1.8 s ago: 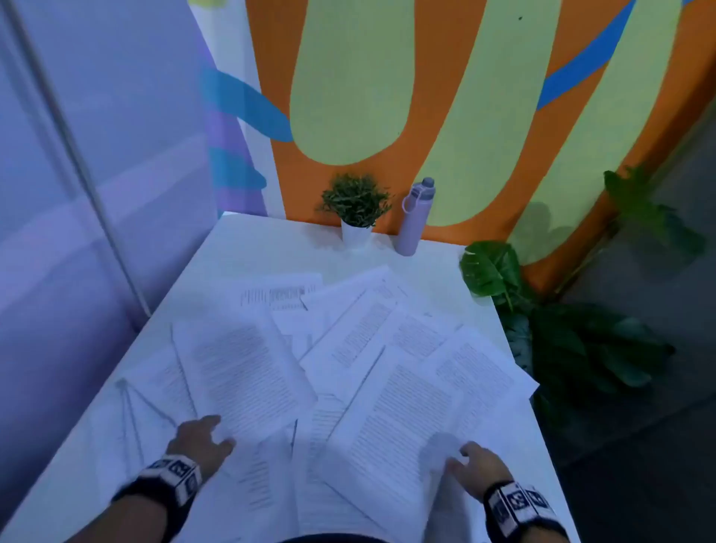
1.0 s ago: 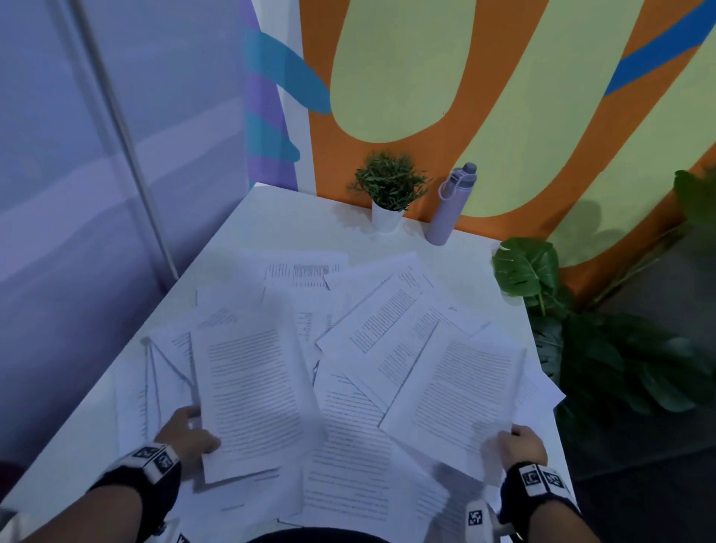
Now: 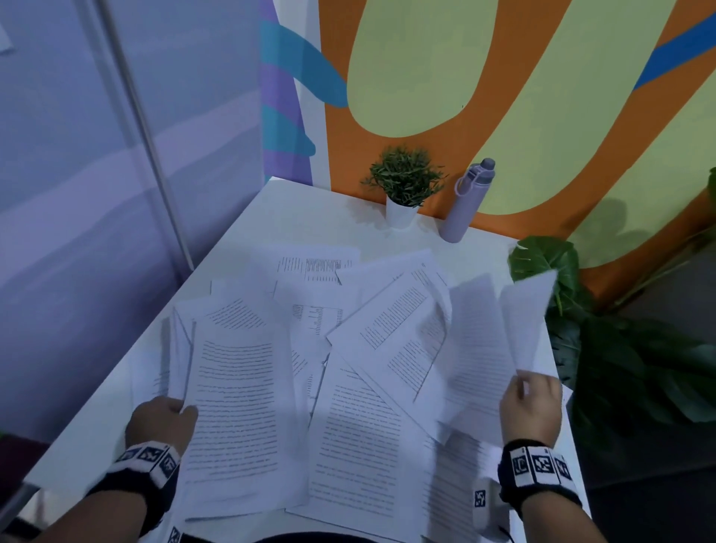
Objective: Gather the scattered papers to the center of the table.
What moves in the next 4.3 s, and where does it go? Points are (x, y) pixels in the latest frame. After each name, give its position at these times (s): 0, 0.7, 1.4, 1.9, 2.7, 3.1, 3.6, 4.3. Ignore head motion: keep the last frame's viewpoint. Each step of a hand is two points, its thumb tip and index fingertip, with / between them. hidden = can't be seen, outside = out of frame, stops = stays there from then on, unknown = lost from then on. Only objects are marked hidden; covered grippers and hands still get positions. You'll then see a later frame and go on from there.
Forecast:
stack of printed papers: (483, 358) (430, 359) (414, 369) (376, 434) (408, 436) (398, 435) (386, 425) (317, 418)
bunch of printed text pages: (241, 412) (219, 376) (216, 318) (253, 398) (235, 417) (248, 408) (240, 399) hidden
left hand: (191, 409)/(187, 423) (138, 373)/(146, 379) (139, 335)/(130, 334) (216, 407)/(201, 408) (194, 418)/(184, 418) (202, 419)/(190, 410) (176, 427)/(182, 417) (258, 417)/(267, 414)
right hand: (520, 381)/(517, 375) (472, 387)/(479, 381) (465, 399)/(482, 372) (421, 451)/(426, 438) (470, 437)/(460, 432) (451, 433)/(449, 431) (439, 419)/(432, 421) (389, 427)/(383, 432)

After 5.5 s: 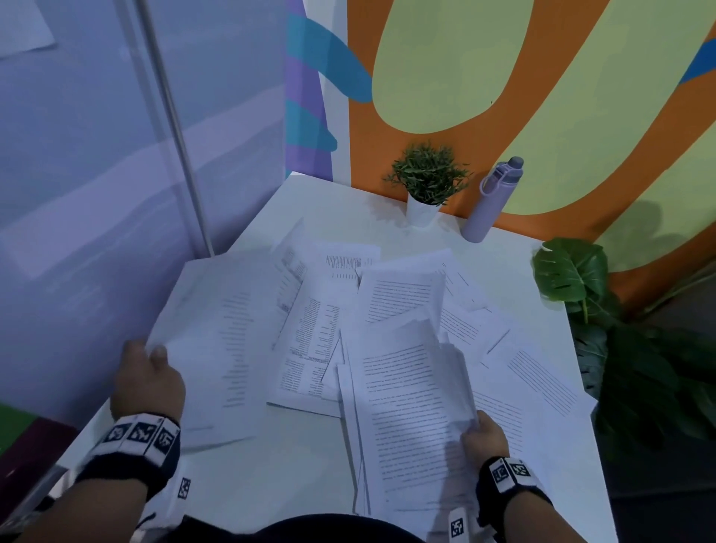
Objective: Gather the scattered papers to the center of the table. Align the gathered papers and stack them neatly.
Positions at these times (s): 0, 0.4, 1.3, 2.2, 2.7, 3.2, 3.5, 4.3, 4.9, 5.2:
stack of printed papers: (408, 420) (414, 427) (409, 450) (437, 361) (344, 385) (355, 308) (390, 307) (398, 339) stops
sheets with printed list: (218, 347) (207, 265) (311, 365) (292, 396) hidden hidden hidden hidden hidden hidden
left hand: (153, 348)/(153, 350) (137, 282)/(98, 278) (286, 365)/(291, 354) (253, 385)/(234, 372) (287, 410)/(266, 352) (290, 338)/(298, 303) (328, 327)/(343, 292) (347, 327)/(346, 307) (327, 336)/(332, 293) (351, 327)/(344, 294)
right hand: (471, 431)/(461, 422) (475, 436)/(464, 427) (468, 446)/(465, 445) (483, 400)/(480, 387) (401, 415)/(391, 394) (392, 347)/(407, 318) (417, 340)/(427, 308) (436, 341)/(459, 314) (459, 356)/(488, 298) (449, 357)/(450, 321)

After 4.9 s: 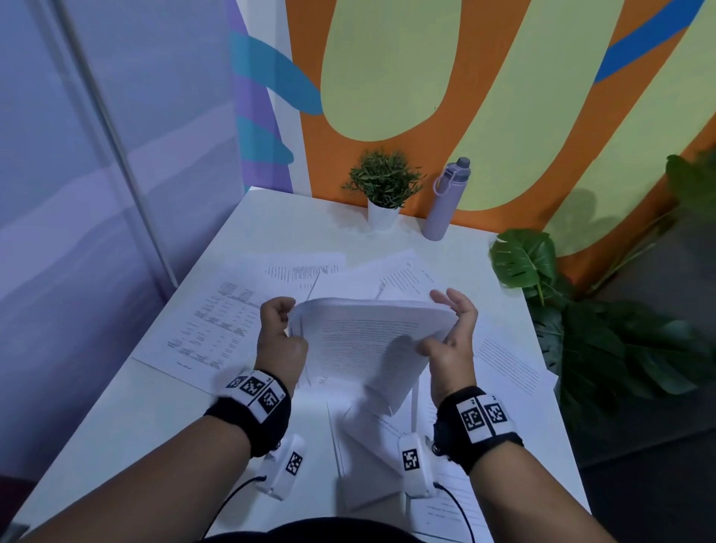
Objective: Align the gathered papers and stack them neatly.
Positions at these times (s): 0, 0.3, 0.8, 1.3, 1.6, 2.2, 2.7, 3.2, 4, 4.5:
stack of printed papers: (367, 345) (362, 345) (361, 344) (361, 343) (356, 352) (355, 354) (346, 339) (336, 352) (345, 335) (267, 345)
second stack of printed papers: hidden hidden hidden hidden hidden hidden hidden (475, 384) (475, 384) (455, 426)
left hand: (294, 346)/(295, 303) (317, 334)/(307, 303) (305, 290)/(319, 282) (311, 338)/(304, 304) (306, 346)/(297, 326) (310, 361)/(306, 339) (305, 337)/(298, 321) (305, 335)/(297, 322) (307, 355)/(308, 345) (224, 379)/(224, 369)
right hand: (422, 349)/(443, 291) (413, 351)/(411, 317) (422, 326)/(405, 291) (406, 353)/(410, 326) (395, 361)/(399, 336) (383, 367)/(385, 348) (384, 357)/(386, 339) (405, 339)/(389, 337) (405, 345)/(411, 358) (433, 430)/(440, 397)

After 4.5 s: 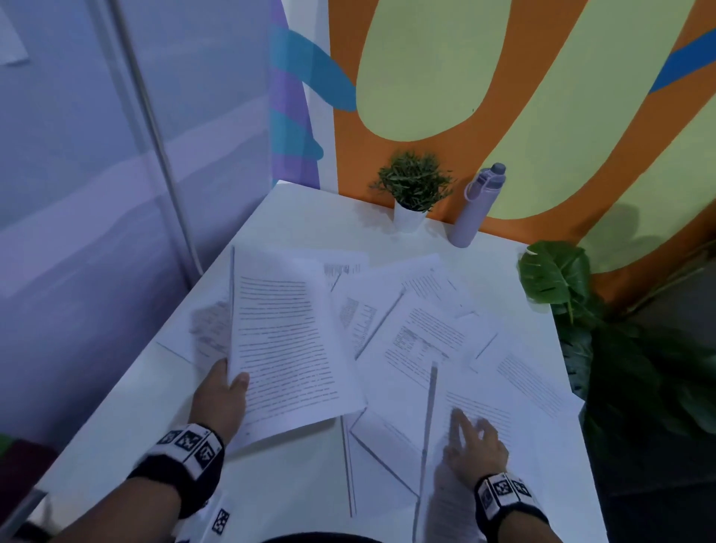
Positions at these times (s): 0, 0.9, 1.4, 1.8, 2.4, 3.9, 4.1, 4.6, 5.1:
stack of printed papers: (285, 341) (298, 383) (408, 408) (506, 462) (513, 461) stops
second stack of printed papers: (470, 442) (371, 431) (345, 406) (370, 447) (372, 447) (335, 459) (329, 462) (340, 416) (318, 371)
left hand: (241, 372)/(242, 362) (248, 398)/(249, 383) (371, 412)/(371, 396) (327, 447)/(321, 392) (269, 393)/(256, 359) (196, 422)/(219, 376) (176, 436)/(213, 403) (224, 400)/(208, 383) (237, 406)/(239, 400)
right hand: (446, 444)/(456, 410) (354, 382)/(345, 397) (458, 425)/(458, 423) (568, 474)/(565, 458) (399, 446)/(389, 405) (376, 470)/(349, 428) (368, 458)/(370, 406) (393, 404)/(401, 420) (362, 382)/(365, 387)

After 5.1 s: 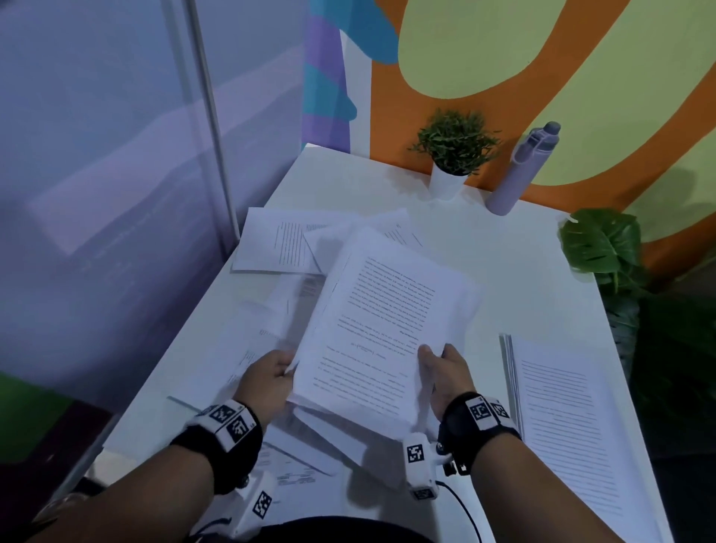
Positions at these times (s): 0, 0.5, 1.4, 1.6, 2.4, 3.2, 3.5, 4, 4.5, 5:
second stack of printed papers: (378, 336) (417, 375) (403, 364) (398, 363) (451, 325) (407, 326) (355, 400) (344, 395) (262, 303) (265, 318)
sheet with printed tables: (240, 287) (240, 287) (240, 287) (290, 478) hidden (320, 485) hidden hidden hidden hidden
left hand: (301, 370)/(302, 363) (339, 401)/(329, 369) (218, 378)/(217, 338) (241, 377)/(238, 339) (279, 384)/(267, 389) (248, 405)/(242, 402) (264, 417)/(260, 400) (287, 412)/(281, 377) (197, 336)/(180, 313) (202, 351)/(190, 326)
right hand: (420, 348)/(421, 353) (469, 393)/(466, 392) (446, 361)/(468, 341) (442, 370)/(442, 362) (500, 346)/(502, 350) (481, 306)/(488, 320) (417, 384)/(416, 386) (402, 400)/(405, 393) (366, 320)/(362, 294) (371, 350)/(347, 322)

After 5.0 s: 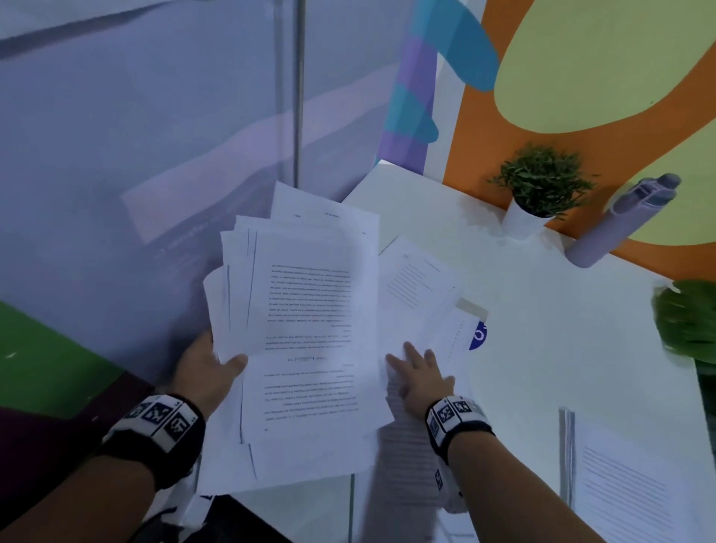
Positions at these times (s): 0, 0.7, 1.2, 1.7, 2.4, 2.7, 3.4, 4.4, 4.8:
second stack of printed papers: (308, 336) (358, 377) (365, 444) (373, 438) (377, 437) (395, 446) (399, 434) (470, 354) (479, 368)
left hand: (242, 357)/(236, 329) (317, 343)/(307, 315) (306, 410)/(307, 397) (310, 409)/(308, 416) (331, 387)/(326, 390) (313, 383)/(309, 348) (344, 376)/(351, 383) (399, 344)/(396, 331) (414, 292)/(405, 286)
right hand: (409, 391)/(389, 355) (492, 473)/(505, 445) (507, 453)/(503, 453) (466, 435)/(451, 440) (448, 440)/(450, 425) (476, 453)/(475, 458) (473, 448)/(483, 417) (505, 386)/(543, 354) (558, 380)/(651, 322)

